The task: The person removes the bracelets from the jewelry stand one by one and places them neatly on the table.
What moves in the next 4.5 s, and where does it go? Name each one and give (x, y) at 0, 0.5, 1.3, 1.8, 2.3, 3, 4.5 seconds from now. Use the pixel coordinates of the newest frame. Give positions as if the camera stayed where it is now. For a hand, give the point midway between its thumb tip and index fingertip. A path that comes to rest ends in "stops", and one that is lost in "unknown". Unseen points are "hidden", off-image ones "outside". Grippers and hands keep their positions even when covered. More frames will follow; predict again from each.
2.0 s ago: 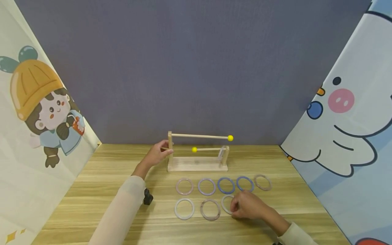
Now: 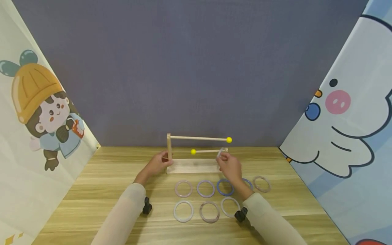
pale lavender bangle bracelet: (220, 156) (221, 155) (220, 153) (220, 151) (217, 151) (210, 151) (196, 151)
right hand: (220, 157) (221, 156) (221, 155) (221, 153) (218, 153) (211, 153) (196, 153)

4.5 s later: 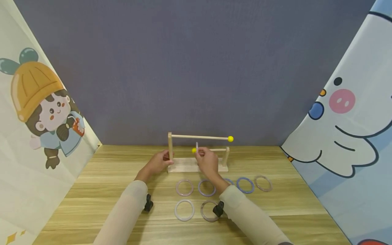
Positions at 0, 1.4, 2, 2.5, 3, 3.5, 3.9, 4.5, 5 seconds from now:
pale lavender bangle bracelet: (197, 150) (190, 153) (194, 156) (204, 159) (214, 163) (226, 172) (235, 181) (243, 192) (251, 203)
right hand: (197, 152) (189, 156) (193, 159) (201, 164) (211, 169) (224, 179) (234, 187) (244, 201) (252, 214)

